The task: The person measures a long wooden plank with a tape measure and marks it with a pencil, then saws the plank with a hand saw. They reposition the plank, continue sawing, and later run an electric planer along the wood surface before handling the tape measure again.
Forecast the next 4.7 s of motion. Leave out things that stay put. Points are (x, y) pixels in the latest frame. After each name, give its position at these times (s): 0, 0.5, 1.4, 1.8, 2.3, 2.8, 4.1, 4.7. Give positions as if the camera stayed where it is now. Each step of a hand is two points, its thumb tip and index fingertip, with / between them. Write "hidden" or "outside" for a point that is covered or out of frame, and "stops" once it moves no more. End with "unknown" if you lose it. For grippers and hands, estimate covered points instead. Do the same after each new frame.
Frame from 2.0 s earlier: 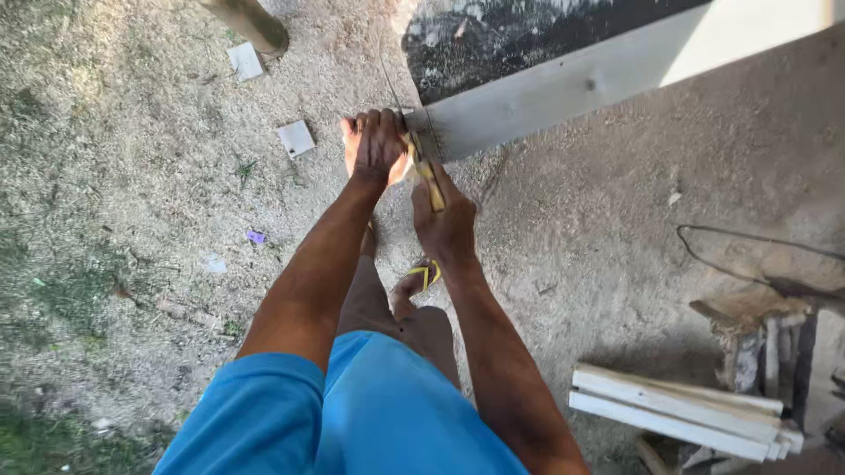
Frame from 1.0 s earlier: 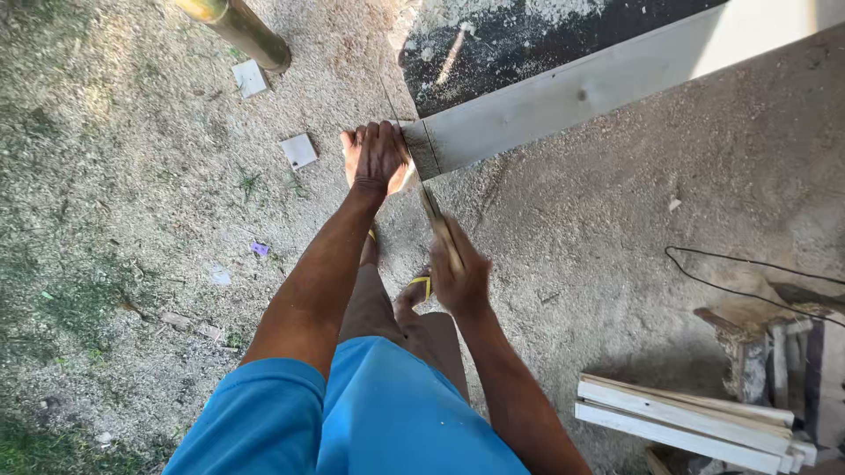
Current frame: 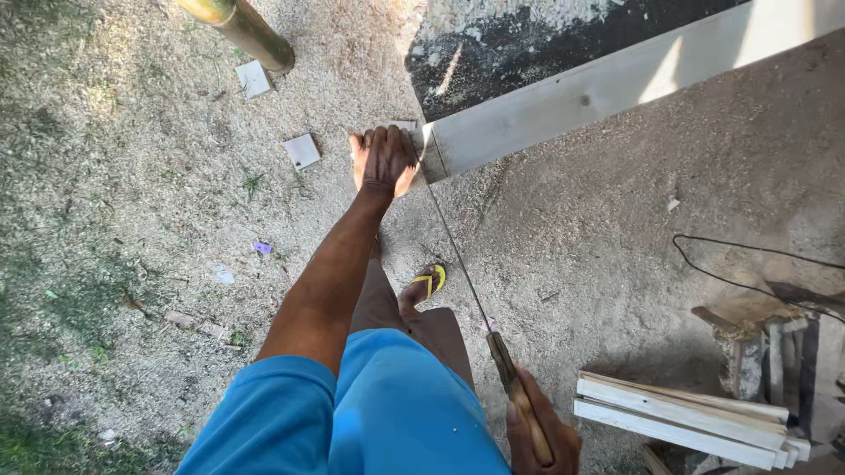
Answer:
hand saw with wooden handle: (478, 301) (458, 260) (456, 255) (426, 223) (434, 205) (454, 216) (555, 9) outside
small square wood offcut: (401, 153) (401, 153) (401, 153) (395, 146) (383, 181) (407, 193) (446, 49) hidden
left hand: (404, 139)/(398, 144) (403, 136)/(397, 142) (403, 134)/(398, 141) (391, 128)/(382, 131) (397, 116)/(393, 134) (447, 159)/(416, 161) (439, 44)/(417, 11) (340, 57)/(257, 4)
right hand: (508, 385)/(518, 352) (482, 331)/(492, 300) (482, 336)/(493, 304) (442, 276)/(450, 254) (438, 287)/(454, 259) (444, 304)/(465, 281) (494, 76)/(543, 26) (463, 135)/(498, 108)

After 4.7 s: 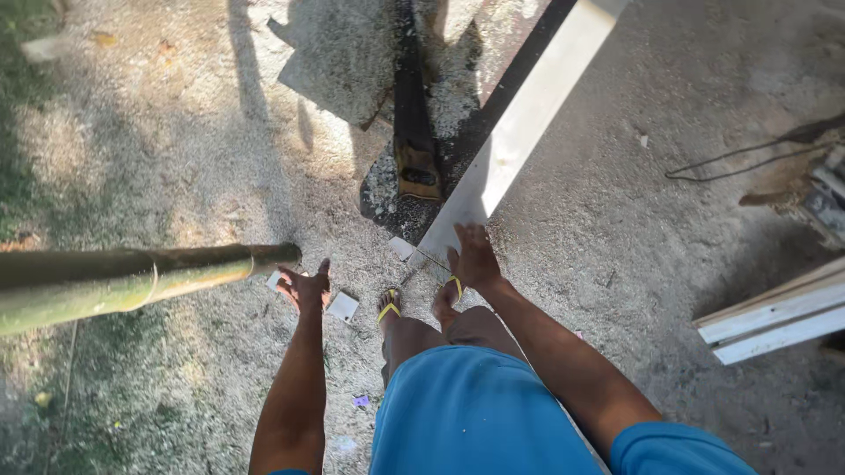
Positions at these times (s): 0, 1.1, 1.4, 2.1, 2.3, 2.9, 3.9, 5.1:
long smooth pale plank: (535, 106) (553, 106) (564, 124) (583, 242) (581, 270) (578, 365) outside outside
left hand: (333, 248)/(268, 256) (492, 242)/(460, 178) (499, 280)/(460, 222) (601, 197)/(596, 214) (620, 238)/(618, 249) (555, 381)/(572, 375) outside outside
right hand: (441, 243)/(451, 211) (537, 219)/(561, 215) (487, 151)/(519, 142) (502, 340)/(564, 314) (489, 401)/(566, 370) (530, 332)/(615, 323) outside outside

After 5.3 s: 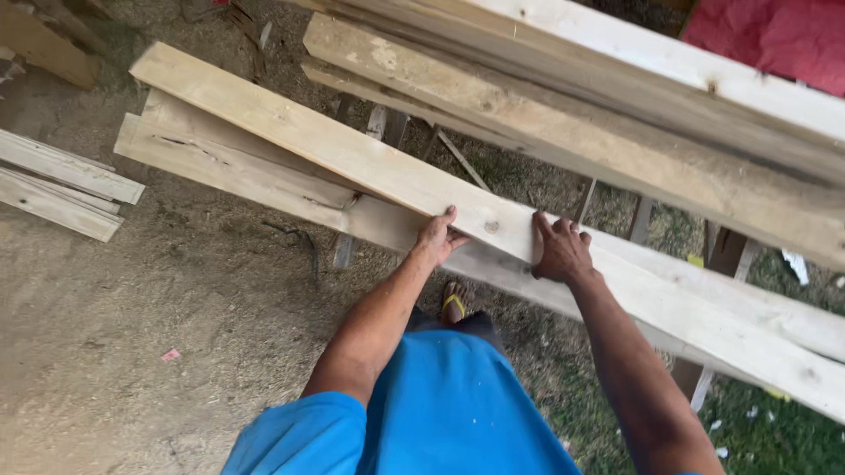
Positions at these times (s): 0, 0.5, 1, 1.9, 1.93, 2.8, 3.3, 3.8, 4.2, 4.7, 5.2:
long smooth pale plank: (488, 222) (502, 214) (508, 213) (395, 170) (395, 170) (395, 170) hidden hidden hidden hidden hidden
long rough brown plank: (581, 132) (581, 132) (588, 137) (441, 222) (432, 225) outside outside outside outside outside outside
left hand: (457, 198)/(460, 203) (464, 198)/(459, 216) (480, 180)/(478, 199) (418, 209)/(415, 209) (403, 214)/(400, 213) outside outside outside outside outside outside
right hand: (534, 280)/(534, 208) (530, 234)/(533, 179) (576, 172)/(589, 107) (460, 258)/(454, 216) (448, 263)/(440, 220) outside outside outside outside outside outside

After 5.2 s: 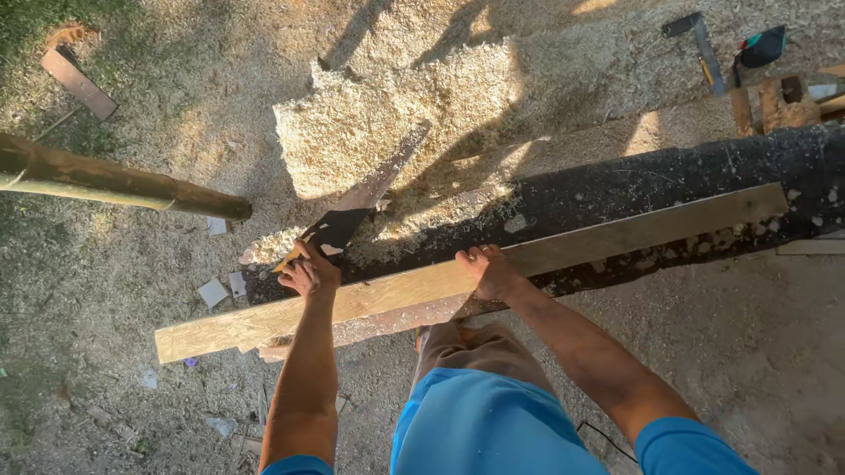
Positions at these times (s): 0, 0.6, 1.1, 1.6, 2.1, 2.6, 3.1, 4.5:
hand saw with wooden handle: (354, 208) (401, 182) (651, 163) (843, 135) outside (835, 76) stops
long rough brown plank: (475, 273) (497, 276) (536, 260) stops
left hand: (332, 258)/(286, 229) (363, 239)/(360, 232) (617, 238)/(605, 242) (774, 222)/(744, 224) (843, 169)/(812, 181) outside/(835, 196) outside outside
right hand: (476, 283)/(452, 249) (500, 290)/(486, 248) (649, 260)/(647, 241) outside outside outside outside outside

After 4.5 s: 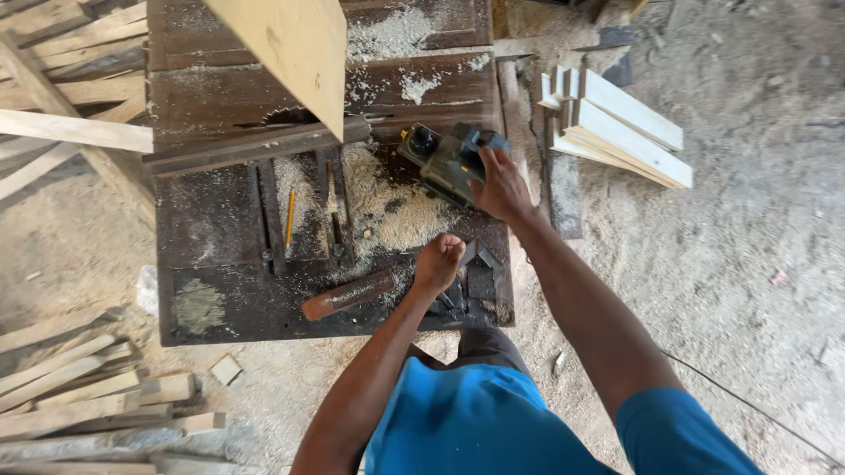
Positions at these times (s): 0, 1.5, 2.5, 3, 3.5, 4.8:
corded electric planer: (456, 161) outside outside stops
left hand: (465, 241)/(461, 242) outside outside outside outside outside
right hand: (456, 177)/(468, 132) outside outside outside outside outside

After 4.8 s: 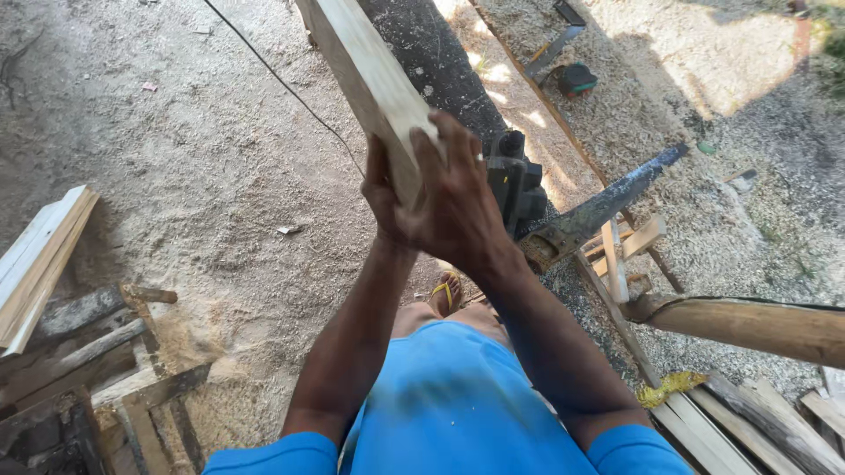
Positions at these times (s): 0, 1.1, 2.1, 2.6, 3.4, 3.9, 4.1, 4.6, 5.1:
long rough brown plank: (370, 79) (395, 111) (426, 122) (433, 131) (407, 85) stops
corded electric planer: (510, 191) (510, 191) (530, 242) (505, 282) (468, 221) (466, 215) (479, 241) (492, 269) (476, 238)
left hand: (377, 149)/(403, 121) (461, 213)/(426, 214) (486, 209)/(433, 208) (441, 157)/(423, 180) (434, 153)/(427, 174) (464, 161)/(445, 155) (478, 194)/(463, 189) (439, 178)/(430, 177) (410, 170)/(408, 182)
right hand: (407, 201)/(420, 130) (454, 242)/(459, 209) (534, 249)/(539, 255) (513, 292)/(519, 293) (461, 219)/(473, 229) (447, 198)/(462, 208) (471, 228)/(482, 240) (497, 270)/(507, 283) (470, 231)/(483, 244)

